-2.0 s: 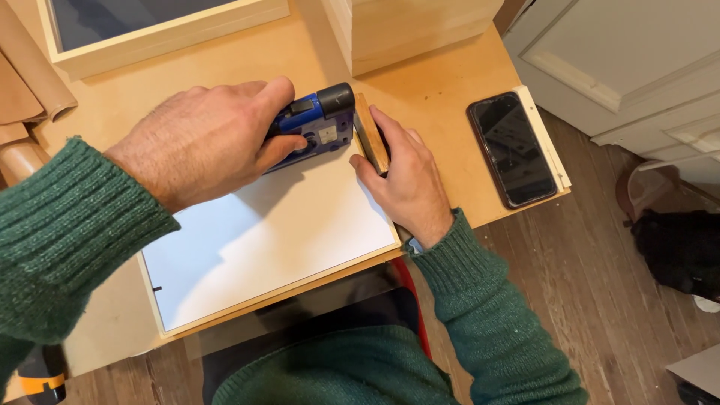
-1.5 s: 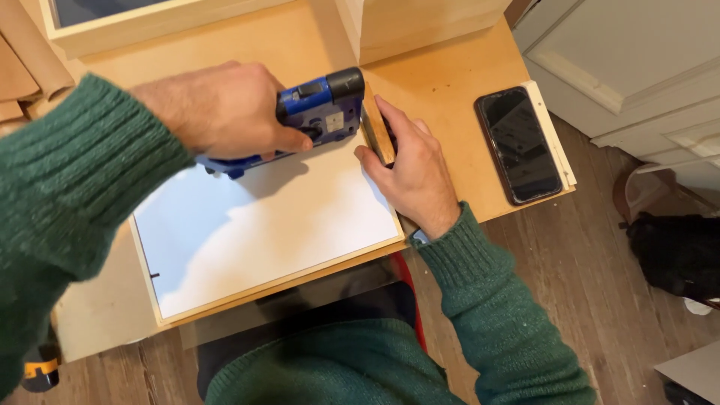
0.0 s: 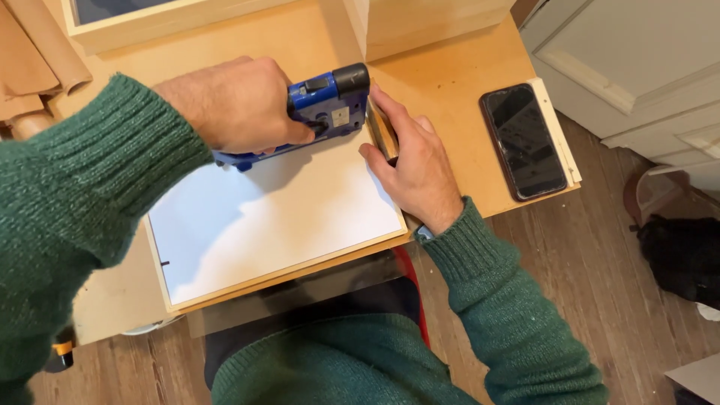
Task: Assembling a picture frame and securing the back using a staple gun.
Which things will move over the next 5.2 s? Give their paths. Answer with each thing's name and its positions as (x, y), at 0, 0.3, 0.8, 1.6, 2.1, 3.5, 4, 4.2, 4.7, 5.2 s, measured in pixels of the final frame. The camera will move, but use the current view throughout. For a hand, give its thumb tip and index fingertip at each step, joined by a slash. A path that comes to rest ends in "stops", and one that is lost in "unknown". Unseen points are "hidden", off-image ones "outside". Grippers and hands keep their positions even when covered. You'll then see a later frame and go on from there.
blue staple gun: (299, 119) (301, 118) (298, 119) (299, 115) (302, 116) (326, 190) (324, 189) (324, 188) (325, 189) (313, 190)
wooden sanding block: (384, 129) (384, 130) (384, 130) (385, 130) (389, 130) (398, 157) stops
left hand: (304, 136)/(263, 139) (306, 136)/(263, 141) (301, 134)/(259, 132) (306, 135)/(261, 125) (307, 136)/(259, 126) (337, 216)/(287, 210) (336, 214)/(283, 208) (333, 213)/(285, 209) (328, 211)/(288, 208) (320, 219)/(269, 213)
right hand: (364, 152)/(377, 84) (365, 153)/(378, 85) (363, 153)/(377, 84) (364, 154)/(379, 85) (368, 156)/(383, 86) (385, 207)/(395, 125) (384, 207)/(396, 126) (383, 208)/(394, 127) (381, 210)/(394, 126) (386, 206)/(398, 129)

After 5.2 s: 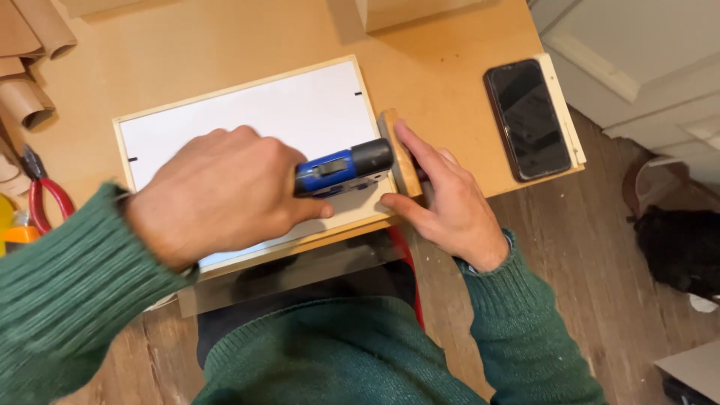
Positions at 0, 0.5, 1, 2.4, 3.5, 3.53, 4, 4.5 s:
blue staple gun: (311, 182) outside (64, 211) (500, 90) (492, 98) (492, 98) (492, 98) (564, 93)
wooden sanding block: (401, 153) (346, 55) (222, 96) (209, 88) (174, 190) (172, 190) (158, 112) (162, 84)
wooden picture frame with white backing: (254, 161) (254, 161) (254, 161) (254, 161) (261, 144) stops
left hand: (318, 215)/(262, 207) outside (8, 224)/(70, 200) (192, 105)/(163, 61) (203, 202)/(178, 196) (198, 202)/(175, 194) (186, 128)/(167, 126) (200, 108)/(149, 83)
right hand: (387, 201)/(404, 119) (371, 76)/(354, 29) (234, 114)/(209, 76) (500, 33)/(480, 83) (353, 156)/(357, 117) (354, 155)/(355, 115) (355, 151)/(348, 126) (540, 76)/(561, 86)

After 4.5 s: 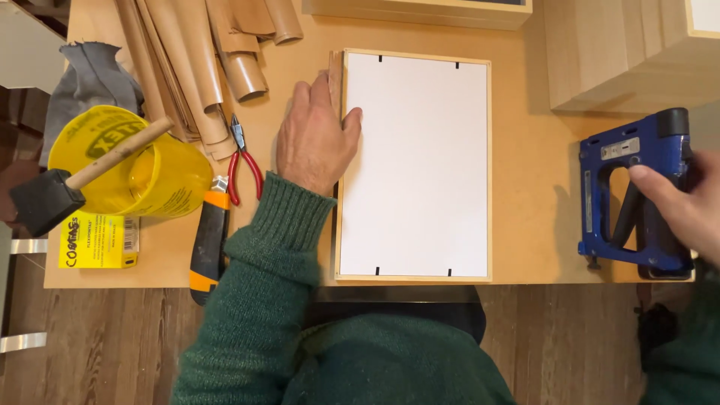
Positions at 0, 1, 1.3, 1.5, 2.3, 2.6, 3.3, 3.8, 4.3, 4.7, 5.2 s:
blue staple gun: (637, 194) (423, 85) (421, 85) (421, 84) (419, 86) (417, 86) (433, 136) (422, 217) (419, 212) (418, 216) (460, 198)
wooden sanding block: (335, 81) (336, 81) (339, 81) (339, 81) (341, 83) (340, 83) (336, 153) (337, 205) stops
left hand: (355, 112)/(318, 74) (355, 112)/(324, 93) (355, 114)/(324, 94) (356, 116)/(324, 93) (358, 119)/(327, 102) (358, 118)/(325, 101) (356, 183)/(321, 170) (354, 238)/(318, 207) (353, 238)/(319, 207) (355, 239)/(321, 208) (356, 232)/(317, 205)
right hand: (631, 176)/(641, 188) (409, 104)/(436, 77) (406, 105)/(438, 78) (403, 105)/(438, 81) (397, 103)/(447, 98) (397, 102)/(448, 90) (414, 155)/(454, 136) (399, 251)/(438, 223) (405, 242)/(438, 217) (409, 239)/(446, 229) (450, 230)/(483, 205)

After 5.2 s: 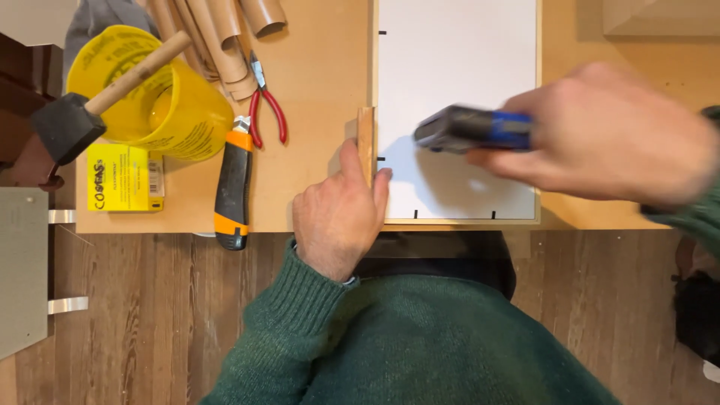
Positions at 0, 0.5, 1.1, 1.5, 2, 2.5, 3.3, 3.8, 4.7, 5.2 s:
blue staple gun: (501, 132) (668, 166) (354, 78) (316, 87) (336, 75) (309, 88) (290, 16) outside (494, 8) (492, 8)
wooden sanding block: (366, 144) (341, 159) (236, 263) (293, 256) (457, 146) (549, 122) (539, 41) (538, 44) (544, 61) (543, 61)
left hand: (386, 173)/(346, 146) (354, 177)/(338, 161) (236, 322)/(282, 272) (308, 312)/(289, 235) (437, 215)/(408, 135) (326, 109)/(267, 48) (280, 61)/(291, 28) outside (475, 19)/outside (475, 23)/outside
right hand: (488, 167)/(523, 143) (646, 155)/(655, 166) (337, 77)/(337, 92) (288, 87)/(305, 122) (501, 177)/(450, 106) (555, 114)/(570, 102) (533, 49)/(547, 26) (547, 41)/(545, 31) (561, 29)/(556, 23) (563, 27)/(557, 18)

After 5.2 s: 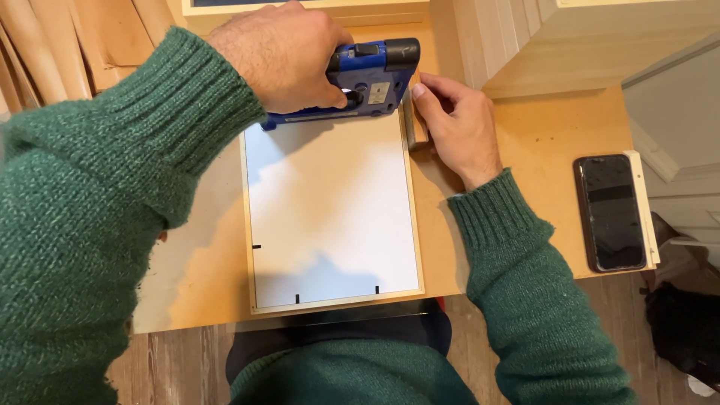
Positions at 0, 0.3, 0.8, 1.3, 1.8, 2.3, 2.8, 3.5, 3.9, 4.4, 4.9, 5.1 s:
blue staple gun: (344, 84) (343, 86) (341, 86) (337, 87) (341, 90) (341, 89) (340, 89) (361, 187) (365, 208) stops
wooden sanding block: (416, 116) (414, 117) (413, 118) (410, 118) (413, 122) (414, 121) (414, 123) (429, 193) (434, 212) stops
left hand: (333, 98)/(330, 61) (332, 99)/(330, 59) (333, 99)/(333, 55) (337, 108)/(312, 88) (338, 108)/(303, 86) (337, 106)/(297, 94) (334, 111)/(303, 89) (352, 210)/(315, 186) (357, 230)/(322, 207) stops
right hand: (420, 88)/(421, 77) (418, 86)/(419, 75) (417, 85)/(418, 73) (411, 82)/(412, 68) (412, 84)/(413, 73) (412, 86)/(413, 75) (411, 88)/(414, 75) (424, 166)/(427, 131) (427, 187)/(430, 153) stops

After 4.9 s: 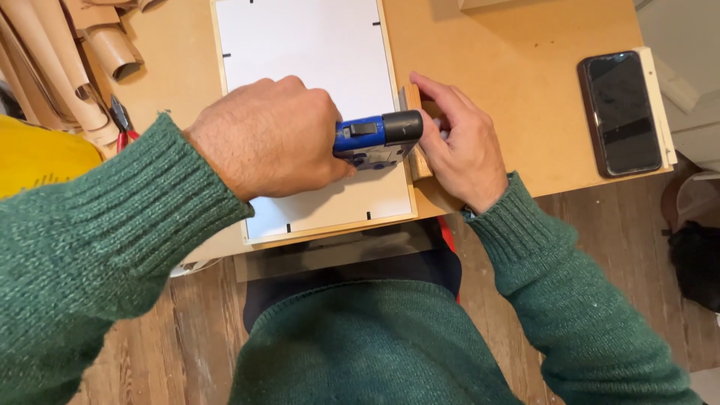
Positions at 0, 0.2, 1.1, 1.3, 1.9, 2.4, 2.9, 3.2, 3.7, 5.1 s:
blue staple gun: (347, 144) (349, 143) (350, 142) (326, 119) (158, 93) (159, 38) (157, 91) (135, 68) stops
wooden sanding block: (416, 135) (417, 133) (417, 134) (414, 126) (493, 85) (511, 95) stops
wooden picture frame with white backing: (315, 110) (315, 110) (315, 110) (315, 110) (315, 110) (315, 110) (315, 110) (315, 110) (303, 111) (335, 231)
left hand: (341, 168)/(302, 148) (343, 167)/(303, 146) (342, 168)/(296, 147) (316, 148)/(289, 116) (164, 91)/(115, 16) (194, 67)/(137, 12) (117, 42)/(88, 35) (221, 130)/(160, 77) (272, 194)/(211, 131) (266, 313)/(246, 272)
right hand: (414, 113)/(418, 74) (413, 114)/(417, 76) (412, 113)/(414, 79) (405, 124)/(414, 78) (491, 96)/(501, 64) (417, 152)/(418, 117) (414, 147)/(417, 110) (422, 141)/(428, 93) (399, 131)/(408, 82) (479, 170)/(475, 166)

